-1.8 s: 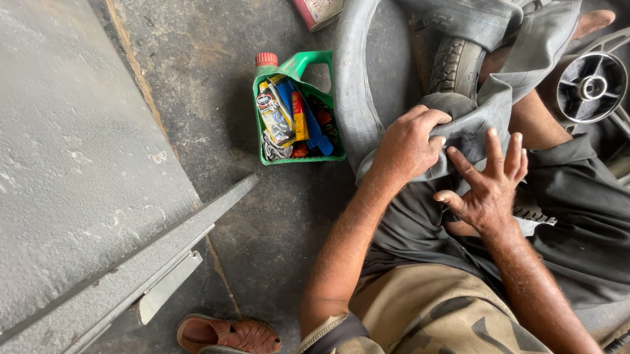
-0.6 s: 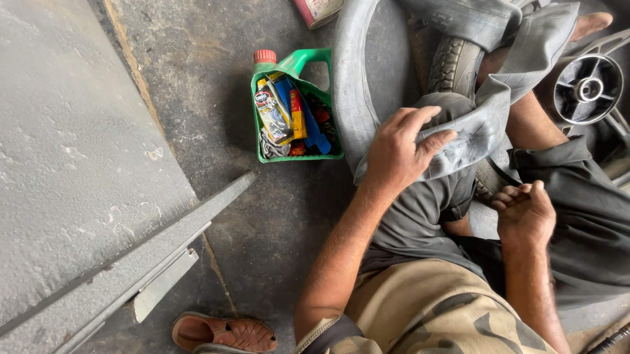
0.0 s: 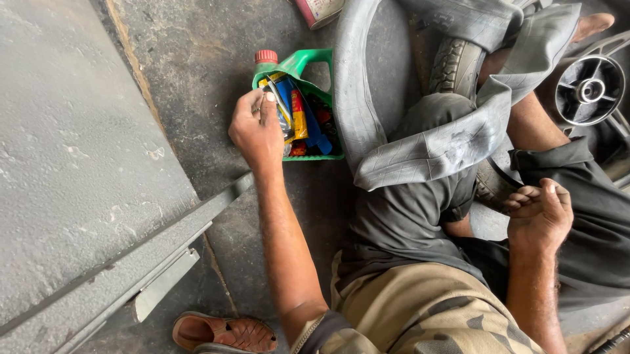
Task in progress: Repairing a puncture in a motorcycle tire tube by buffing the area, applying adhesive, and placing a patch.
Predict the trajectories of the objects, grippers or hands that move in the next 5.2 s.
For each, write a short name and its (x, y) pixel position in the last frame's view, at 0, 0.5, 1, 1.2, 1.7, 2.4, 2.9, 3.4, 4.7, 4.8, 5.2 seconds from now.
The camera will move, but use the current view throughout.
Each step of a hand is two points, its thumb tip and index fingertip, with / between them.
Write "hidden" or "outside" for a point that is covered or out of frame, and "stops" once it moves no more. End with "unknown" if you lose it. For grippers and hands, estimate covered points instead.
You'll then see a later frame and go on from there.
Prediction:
yellow OMNI patch packet: (279, 111) (267, 83) (266, 84) (266, 84) (266, 86) (275, 104) (283, 120) (317, 76) (533, 206) (531, 209) (514, 223)
left hand: (269, 95)/(261, 90) (284, 93)/(270, 73) (279, 88)/(277, 93) (273, 95)/(264, 92) (276, 107)/(263, 96) (276, 97)/(266, 95) (274, 101)/(263, 100) (317, 96)/(304, 94) (507, 214)/(502, 215) (501, 214)/(498, 215) (497, 222)/(490, 225)
right hand: (550, 183)/(547, 185) (547, 181)/(542, 183) (536, 179)/(528, 183) (536, 180)/(528, 185) (534, 184)/(526, 188) (531, 181)/(522, 183) (538, 182)/(528, 188) (547, 194)/(539, 197) (544, 209)/(553, 211) (543, 212)/(547, 216) (525, 230)/(539, 220)

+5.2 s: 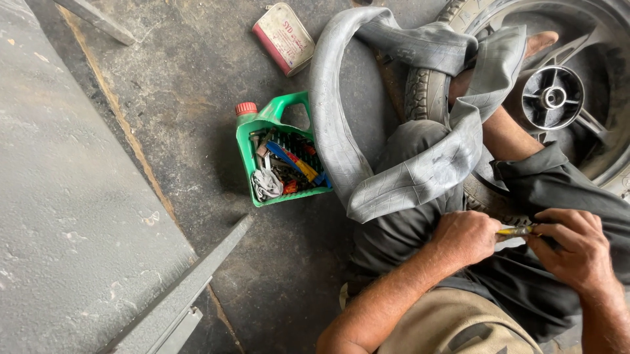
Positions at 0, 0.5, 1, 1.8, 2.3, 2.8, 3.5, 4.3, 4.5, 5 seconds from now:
yellow OMNI patch packet: (514, 231) (512, 241) (558, 220) (531, 216) (518, 215) (521, 214) (534, 223) (521, 215) (520, 213) (524, 210)
left hand: (496, 233)/(490, 236) (509, 248)/(496, 239) (554, 249)/(554, 184) (527, 215)/(533, 196) (504, 195)/(516, 186) (497, 194)/(510, 186) (506, 196)/(521, 192) (496, 190)/(508, 191) (500, 190)/(517, 195) (513, 191)/(524, 191)
right hand: (526, 238)/(537, 227) (502, 255)/(509, 244) (550, 257)/(557, 269) (516, 236)/(530, 226) (512, 230)/(521, 236) (525, 235)/(533, 238) (587, 259)/(599, 255) (543, 245)/(539, 237) (550, 243)/(546, 231) (545, 252)/(549, 233)

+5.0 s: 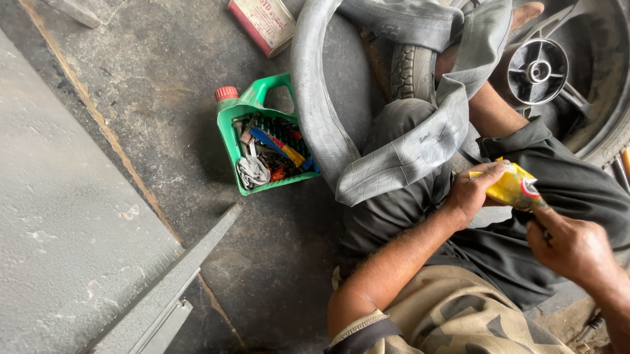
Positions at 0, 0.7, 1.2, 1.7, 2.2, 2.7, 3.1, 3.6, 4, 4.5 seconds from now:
yellow OMNI patch packet: (511, 185) (584, 172) (542, 161) (541, 171) (529, 166) (519, 161) (513, 161) (516, 161) (514, 158) (532, 170)
left hand: (500, 167)/(511, 166) (555, 183)/(557, 129) (511, 169)/(521, 165) (505, 176)/(510, 166) (501, 174)/(502, 164) (497, 171)/(497, 159) (496, 174)/(495, 160) (493, 170)/(493, 157) (490, 166)/(488, 155) (504, 178)/(504, 163)
right hand: (532, 225)/(536, 205) (519, 202)/(542, 191) (521, 190)/(527, 189) (516, 190)/(514, 186) (514, 191)/(519, 182) (512, 191)/(519, 180) (510, 184)/(517, 179) (531, 191)/(532, 189) (555, 198)/(545, 192) (553, 195)/(547, 200)

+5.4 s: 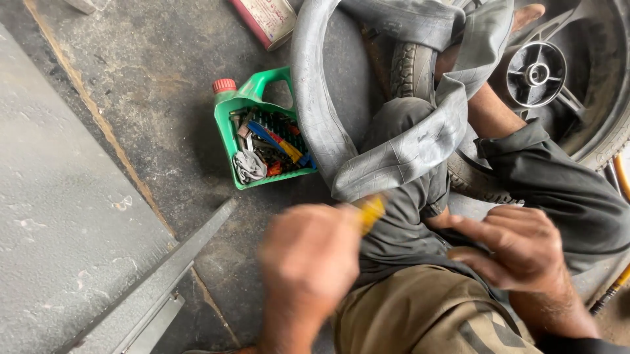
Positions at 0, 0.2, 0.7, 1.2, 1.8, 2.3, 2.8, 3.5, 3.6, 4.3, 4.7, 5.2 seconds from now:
grey rubber inner tube: (426, 143) (426, 143) (426, 143) (426, 143) (426, 143) (426, 143) (426, 143) (427, 130) (425, 130) (425, 135) (424, 129) (427, 126)
yellow OMNI patch packet: (368, 213) (247, 134) (238, 140) (236, 135) (229, 140) stops
left hand: (357, 216)/(349, 212) (250, 137)/(237, 139) (217, 138)/(206, 140) (234, 139)/(222, 144) (444, 212)/(415, 205) (440, 244)/(419, 241) (474, 223)/(450, 210) (417, 167)/(414, 149) (410, 167)/(415, 150) (410, 177)/(424, 151) (405, 166)/(381, 120) (420, 148)/(385, 120)
right hand: (452, 256)/(457, 217) (503, 220)/(511, 201) (506, 205)/(503, 201) (509, 191)/(503, 197) (492, 188)/(490, 181) (484, 188)/(486, 179) (482, 160)/(468, 171) (446, 100)/(444, 102) (443, 100)/(443, 102) (436, 105)/(435, 100) (451, 105)/(463, 114) (467, 103)/(463, 123)

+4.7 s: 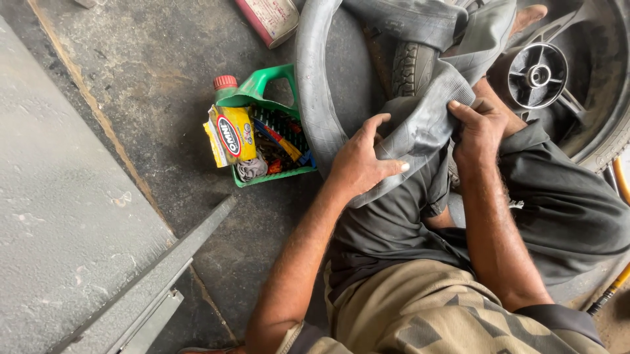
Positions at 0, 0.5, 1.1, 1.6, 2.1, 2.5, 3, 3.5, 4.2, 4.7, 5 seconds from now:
grey rubber inner tube: (426, 128) (430, 126) (428, 130) (440, 133) (439, 138) (435, 140) (430, 142) stops
small round tire patch: hidden hidden hidden hidden hidden hidden (475, 168) (503, 192) (520, 181) (507, 168) hidden
left hand: (407, 165)/(383, 118) (423, 147)/(388, 118) (399, 162)/(393, 149) (432, 144)/(439, 154) (423, 179)/(438, 164) (416, 177)/(431, 163) (433, 159)/(406, 111) (505, 193)/(490, 193) (517, 181)/(511, 181) (498, 176)/(492, 174) (495, 176)/(491, 164)
right hand: (453, 104)/(466, 113) (470, 103)/(465, 122) (447, 98)/(446, 96) (446, 93)/(447, 90) (442, 97)/(441, 96) (440, 98)/(440, 97) (485, 165)/(478, 149) (508, 201)/(514, 184) (522, 193)/(528, 180) (526, 178)/(503, 173) (514, 162)/(499, 168)

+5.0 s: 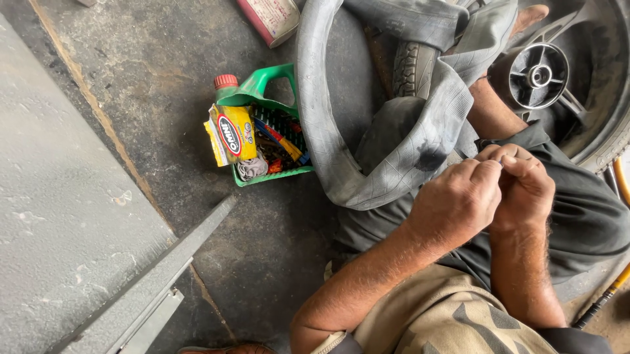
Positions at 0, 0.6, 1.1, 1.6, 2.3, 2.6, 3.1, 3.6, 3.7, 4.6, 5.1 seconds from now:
grey rubber inner tube: (430, 143) (430, 143) (430, 143) (430, 143) (430, 143) (442, 136) (425, 114) (418, 125) (419, 128) (445, 132) (447, 137)
small round tire patch: hidden hidden hidden hidden (478, 203) (489, 201) (507, 222) (551, 291) (552, 288) (510, 204) (488, 196)
blue patch backing film: hidden hidden hidden hidden (325, 104) (277, 82) stops
left hand: (496, 175)/(492, 163) (492, 185)/(502, 164) (493, 198)/(507, 172) (502, 184)/(490, 140) (359, 137)/(334, 103) (429, 176)/(406, 157) (394, 151)/(399, 141) (396, 157)/(403, 149) (398, 159)/(405, 149) (430, 176)/(442, 156) (432, 183)/(450, 158)
right hand: (514, 161)/(498, 168) (560, 176)/(560, 180) (509, 194)/(510, 182) (504, 190)/(509, 170) (490, 200)/(495, 189) (502, 200)/(508, 188) (516, 219)/(525, 204) (563, 288)/(572, 276) (562, 284)/(573, 270) (520, 203)/(530, 194) (501, 198)/(508, 188)

